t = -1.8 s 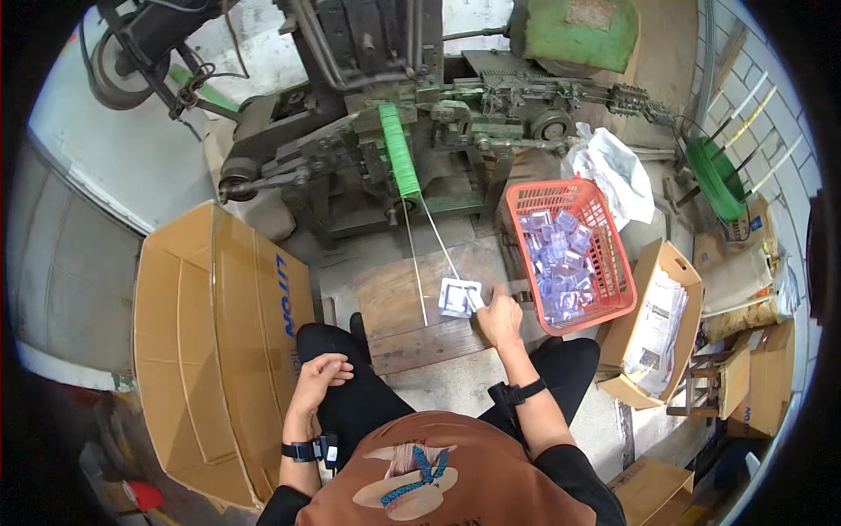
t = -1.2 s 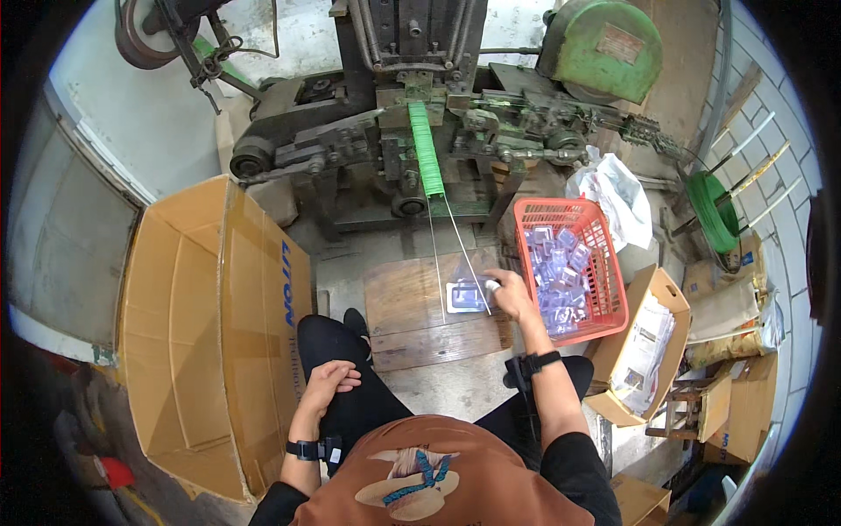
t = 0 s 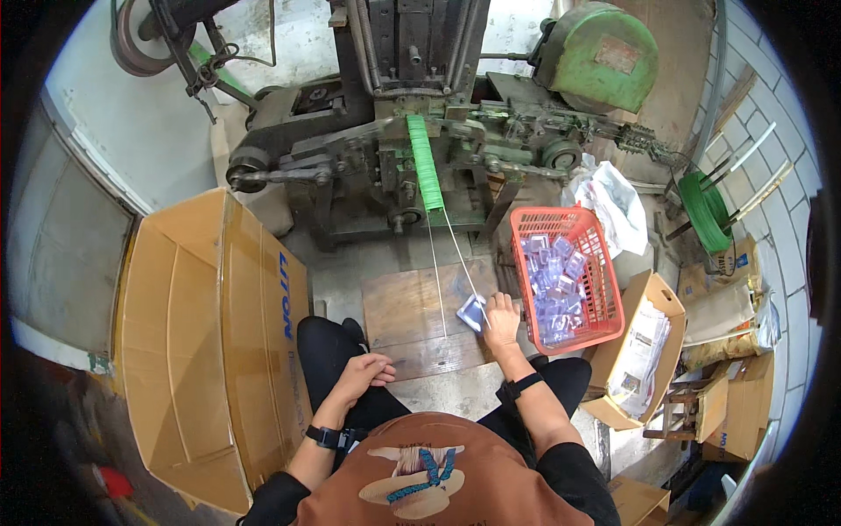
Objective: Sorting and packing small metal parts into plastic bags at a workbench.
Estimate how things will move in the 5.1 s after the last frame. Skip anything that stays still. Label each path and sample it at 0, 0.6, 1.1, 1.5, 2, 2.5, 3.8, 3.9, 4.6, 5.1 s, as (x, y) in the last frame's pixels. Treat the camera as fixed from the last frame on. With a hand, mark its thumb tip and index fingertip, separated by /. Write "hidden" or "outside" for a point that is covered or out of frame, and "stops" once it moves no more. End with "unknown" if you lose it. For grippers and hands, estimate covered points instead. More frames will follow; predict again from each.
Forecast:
bundle of green paper clips: (431, 192) (431, 192) (431, 192) (431, 192) (457, 314) (458, 313) (196, 288) (201, 315) (282, 401) hidden
left hand: (382, 361)/(390, 362) (419, 349)/(426, 353) (458, 316)/(458, 318) (424, 308)/(437, 311) (441, 305)/(466, 307) (442, 296)/(466, 299) (197, 265)/(196, 279) (202, 300)/(201, 313) (274, 396)/(274, 397) (225, 295)/(228, 295)
right hand: (489, 312)/(490, 307) (483, 315)/(484, 311) (469, 320)/(472, 321) (469, 215)/(444, 183) (468, 288)/(463, 284) (474, 304)/(465, 290) (505, 309)/(514, 298) (511, 307)/(518, 298) (494, 279)/(496, 276) (451, 237)/(457, 235)

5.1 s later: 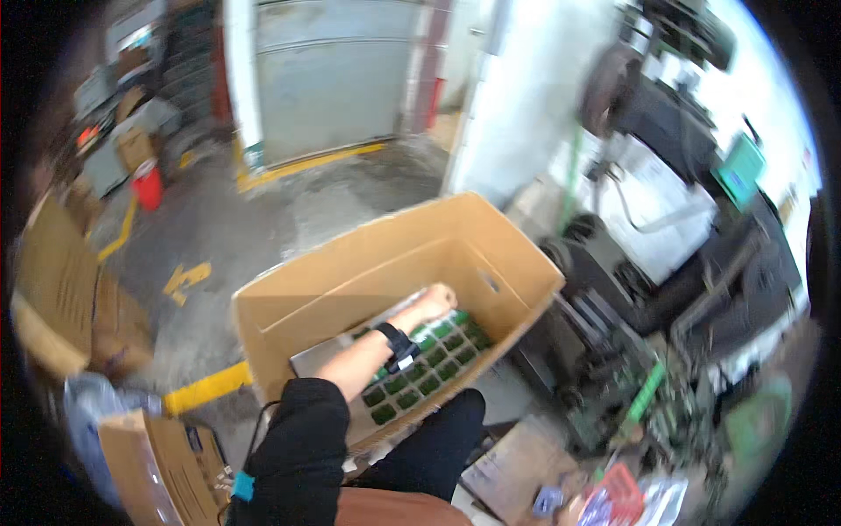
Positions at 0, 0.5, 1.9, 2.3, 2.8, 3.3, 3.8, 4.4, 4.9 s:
bundle of green paper clips: hidden (655, 409) (578, 519) (611, 440) (374, 335) (362, 359) (364, 350) stops
left hand: (454, 307)/(453, 309) (638, 439)/(639, 434) (564, 500)/(556, 516) (589, 417)/(572, 423) (367, 327)/(359, 327) (349, 358)/(350, 358) (335, 359)/(335, 360) (341, 316)/(339, 320) (648, 402)/(649, 381)
right hand: (590, 444)/(594, 447) (623, 454)/(621, 456) (582, 515)/(589, 500) (555, 518)/(563, 516) (547, 515)/(555, 515) (556, 514)/(559, 514) (555, 512)/(557, 512) (541, 490)/(540, 493) (655, 443)/(652, 444)

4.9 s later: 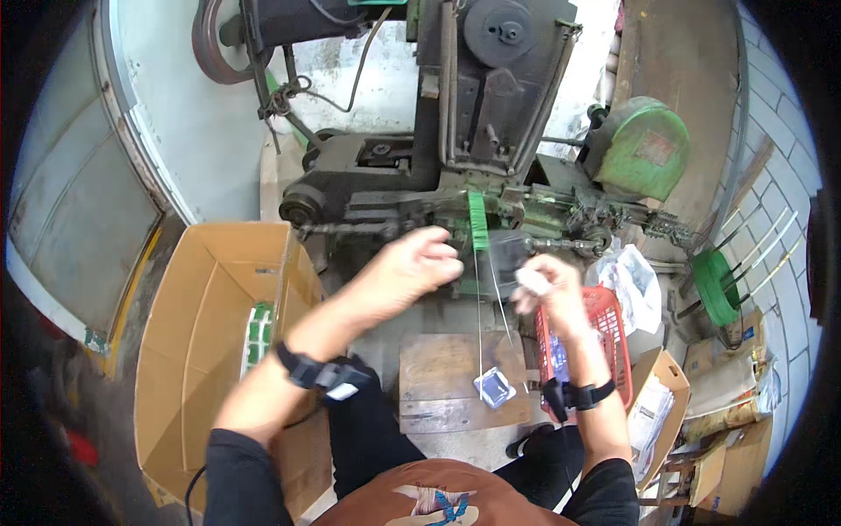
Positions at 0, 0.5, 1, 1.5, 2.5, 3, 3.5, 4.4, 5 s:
bundle of green paper clips: (480, 231) (478, 232) (495, 350) (493, 380) (427, 415) (221, 355) (241, 425) hidden hidden
left hand: (446, 265)/(441, 236) (444, 355)/(461, 370) (471, 363)/(496, 382) (475, 356)/(497, 366) (440, 383)/(441, 397) (221, 339)/(221, 344) (244, 428)/(245, 422) (237, 421)/(243, 424) (389, 348)/(388, 355)
right hand: (520, 276)/(519, 279) (498, 235)/(480, 206) (506, 335)/(497, 328) (507, 377)/(500, 362) (540, 410)/(538, 399) (515, 384)/(518, 376) (527, 379)/(529, 374) (511, 386)/(513, 374) (535, 440)/(545, 418)

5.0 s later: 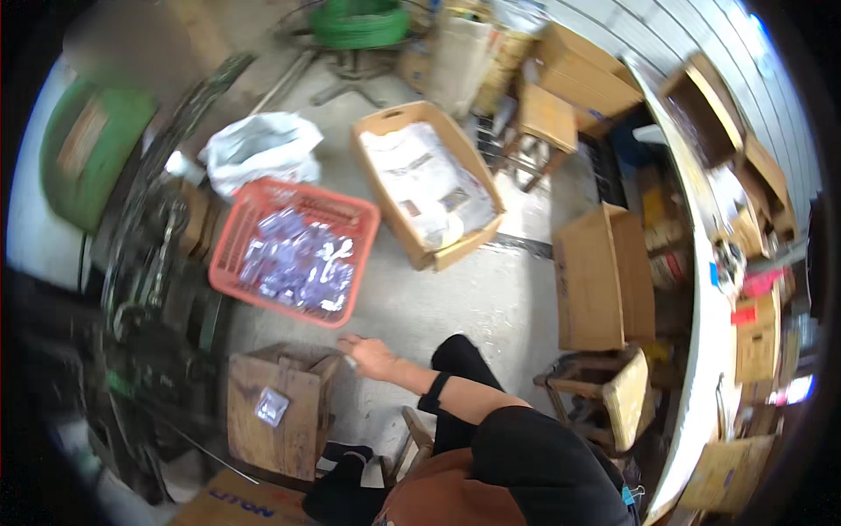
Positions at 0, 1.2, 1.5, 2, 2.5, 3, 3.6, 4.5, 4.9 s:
left hand: (240, 466)/(247, 465) (464, 200)/(456, 208) (476, 142)/(470, 147) (558, 113)/(556, 116) (677, 122)/(678, 121) (695, 160)/(699, 161) (674, 129)/(681, 134) (661, 125)/(664, 121) (680, 132)/(678, 141)
right hand: (359, 362)/(338, 344) (602, 349)/(599, 342) (601, 352)/(596, 353) (652, 236)/(650, 235) (637, 186)/(633, 191) (591, 201)/(588, 208) (636, 168)/(629, 170) (686, 151)/(690, 149) (678, 147)/(679, 150)

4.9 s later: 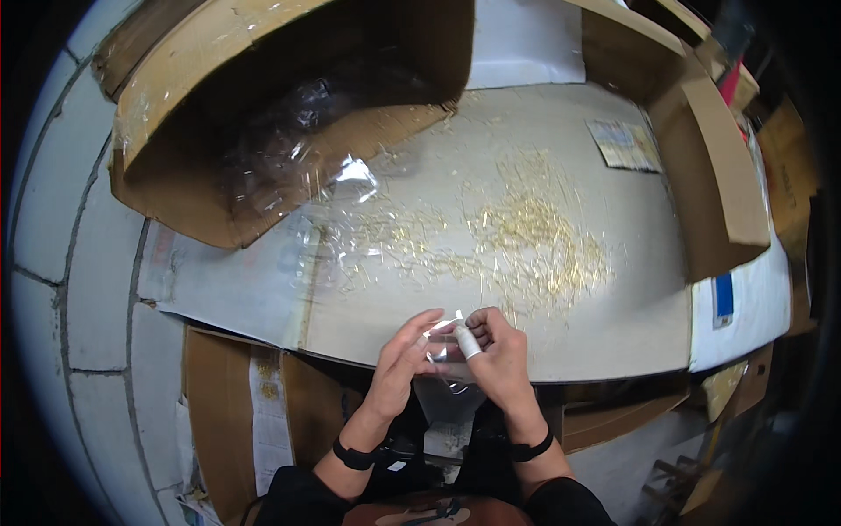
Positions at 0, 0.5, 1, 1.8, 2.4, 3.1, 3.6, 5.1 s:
clear plastic tray for gold clips: (447, 350) (447, 490) (418, 426) (449, 416) (447, 419) (453, 419) (446, 420) (422, 427)
left hand: (423, 340)/(434, 312) (445, 465)/(463, 462) (404, 413)/(420, 410) (433, 390)/(451, 392) (434, 391)/(456, 395) (442, 394)/(458, 396) (433, 392)/(453, 398) (412, 409)/(427, 412)
right hand: (465, 330)/(473, 326) (451, 480)/(444, 466) (515, 299)/(536, 267) (462, 330)/(474, 299) (487, 404)/(471, 394) (490, 360)/(490, 336) (450, 350)/(445, 324) (460, 309)/(461, 281)

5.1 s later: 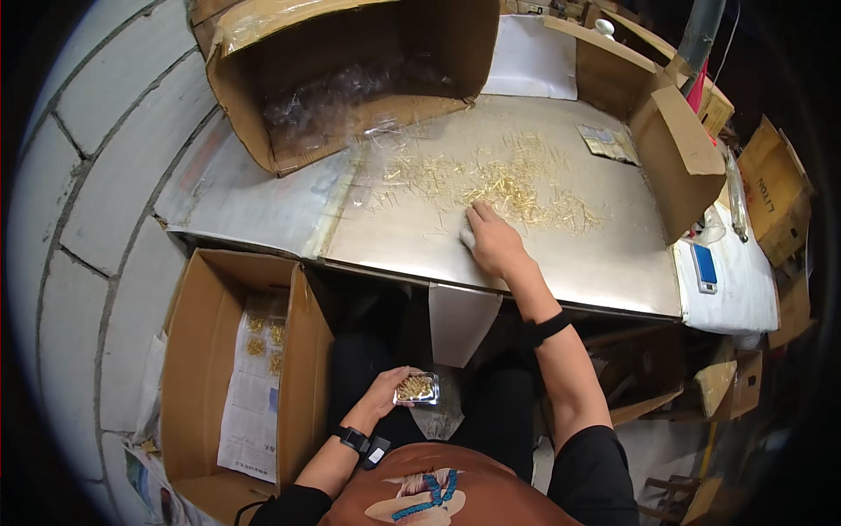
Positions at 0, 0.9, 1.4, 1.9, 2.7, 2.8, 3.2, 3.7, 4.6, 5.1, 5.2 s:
clear plastic tray for gold clips: (417, 389) (448, 378) (448, 379) (435, 388) (447, 368) (447, 364) (424, 299) (382, 155) (443, 362) (442, 385) (446, 382)
clear plastic lid: hidden hidden hidden hidden hidden hidden hidden (385, 136) (448, 347) (438, 372) (441, 372)
left hand: (407, 368)/(422, 373) (438, 351)/(455, 359) (433, 352)/(453, 360) (425, 358)/(444, 374) (448, 369)/(454, 347) (448, 366)/(453, 343) (420, 299)/(424, 278) (389, 158)/(386, 140) (438, 358)/(445, 340) (439, 372)/(454, 355) (431, 359)/(451, 354)
right hand: (467, 237)/(469, 214) (481, 299)/(473, 275) (468, 330)/(464, 304) (497, 381)/(493, 365) (466, 357)/(465, 350) (467, 355)/(465, 348) (480, 320)/(487, 290) (503, 323)/(505, 306) (463, 354)/(453, 326) (461, 383)/(447, 367) (463, 380)/(453, 360)

